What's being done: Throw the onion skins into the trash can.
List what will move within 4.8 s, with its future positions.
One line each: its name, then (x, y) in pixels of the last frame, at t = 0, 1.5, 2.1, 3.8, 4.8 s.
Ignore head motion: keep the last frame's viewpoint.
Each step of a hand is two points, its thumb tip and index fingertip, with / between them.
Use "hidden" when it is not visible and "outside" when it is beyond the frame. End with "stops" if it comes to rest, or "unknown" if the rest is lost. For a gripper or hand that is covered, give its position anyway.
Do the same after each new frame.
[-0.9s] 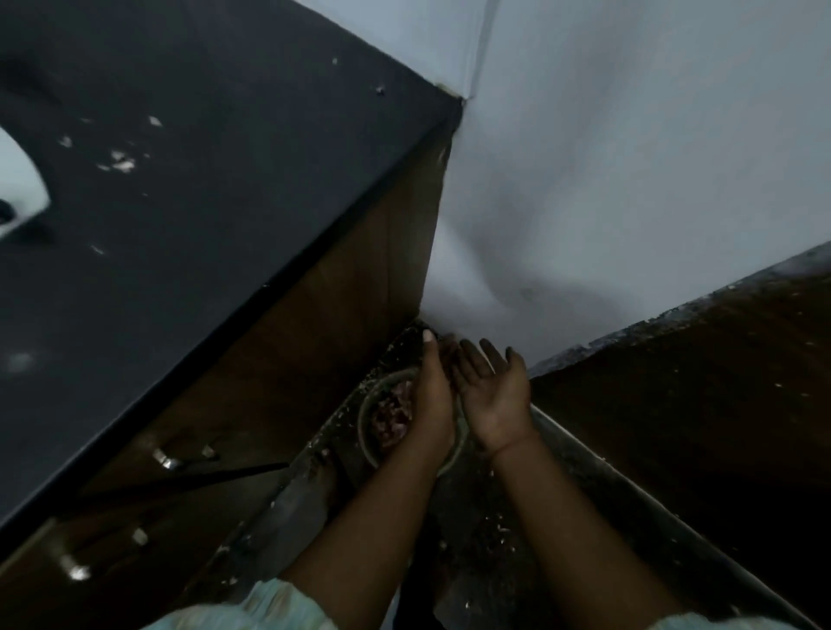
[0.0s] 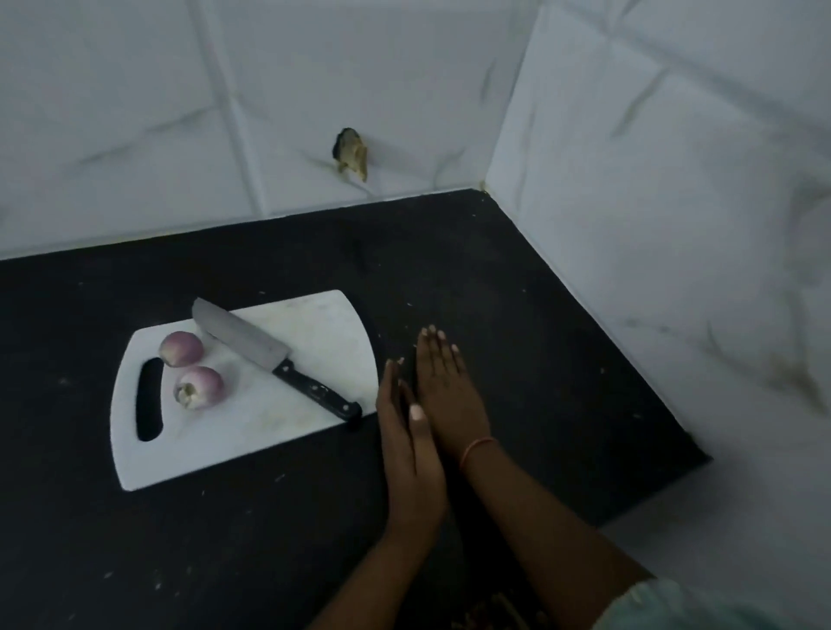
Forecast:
bunch of onion skins: (401, 370) hidden (504, 477) outside hidden
left hand: (411, 403)/(389, 364) (425, 405)/(425, 374) (495, 450)/(539, 441) outside (426, 453)/(418, 394)
right hand: (408, 374)/(427, 331) (457, 445)/(451, 433) (531, 497)/(515, 476) outside (448, 494)/(447, 441)

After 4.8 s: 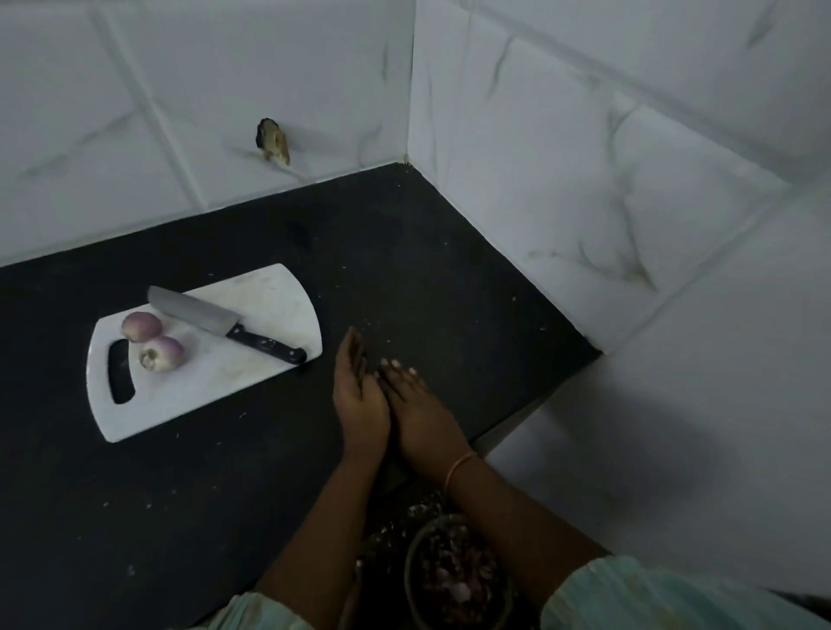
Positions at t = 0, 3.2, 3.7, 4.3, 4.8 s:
small onion skin scraps: (373, 370) (572, 446) hidden hidden hidden
white cutting board: (204, 349) (204, 349) (204, 349) (209, 333) (231, 322)
black-handled kitchen knife: (229, 327) (229, 327) (229, 327) (257, 323) (291, 294)
peeled red onion: (142, 326) hidden hidden (149, 316) (175, 307)
peeled red onion with pale root end: (162, 355) hidden hidden (165, 344) (199, 332)
left hand: (365, 380)/(351, 333) (587, 440)/(588, 435) (157, 303)/(153, 286) (167, 326)/(137, 305) (216, 324)/(171, 294)
right hand: (386, 408)/(383, 369) (587, 438)/(581, 423) (295, 293)/(312, 276) (260, 336)/(270, 318) (294, 313)/(299, 299)

